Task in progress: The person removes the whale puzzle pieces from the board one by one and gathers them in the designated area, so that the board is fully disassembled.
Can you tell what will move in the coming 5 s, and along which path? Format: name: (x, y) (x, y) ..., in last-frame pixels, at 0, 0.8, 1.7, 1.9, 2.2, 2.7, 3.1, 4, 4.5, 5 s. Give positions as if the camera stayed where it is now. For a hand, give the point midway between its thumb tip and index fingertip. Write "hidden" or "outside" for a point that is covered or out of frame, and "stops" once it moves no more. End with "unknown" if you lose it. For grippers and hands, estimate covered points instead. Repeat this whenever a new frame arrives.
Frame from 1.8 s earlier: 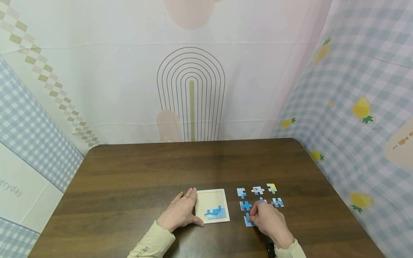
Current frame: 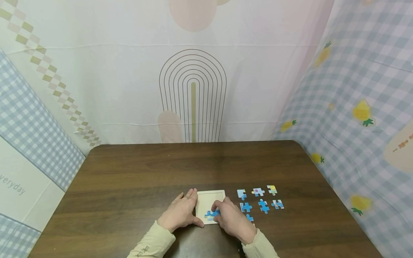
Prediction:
blue edge puzzle piece: (212, 216) (211, 215) (212, 215) (211, 215) (211, 215) (210, 211) (216, 213) (267, 217) (267, 219) (268, 221)
right hand: (215, 215) (216, 214) (216, 213) (216, 214) (216, 214) (215, 211) (222, 212) (271, 212) (271, 215) (271, 217)

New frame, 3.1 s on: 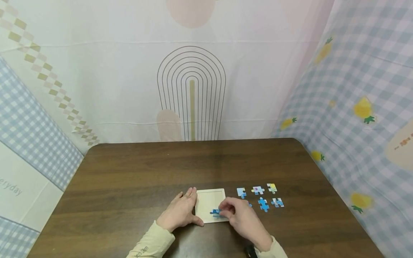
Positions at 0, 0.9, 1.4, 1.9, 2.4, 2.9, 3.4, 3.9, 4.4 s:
blue edge puzzle piece: (216, 213) (267, 216) (267, 218) (268, 220) stops
right hand: (221, 211) (271, 211) (271, 214) (271, 216) (272, 217) (272, 218) (269, 206) (233, 203) (223, 210)

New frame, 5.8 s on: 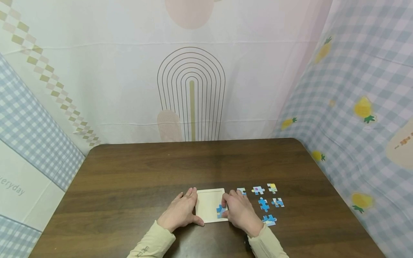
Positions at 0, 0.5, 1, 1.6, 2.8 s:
blue corner puzzle piece: (221, 212) (221, 212) (222, 208) (254, 204) (287, 220)
right hand: (225, 212) (225, 211) (225, 207) (258, 203) (295, 217)

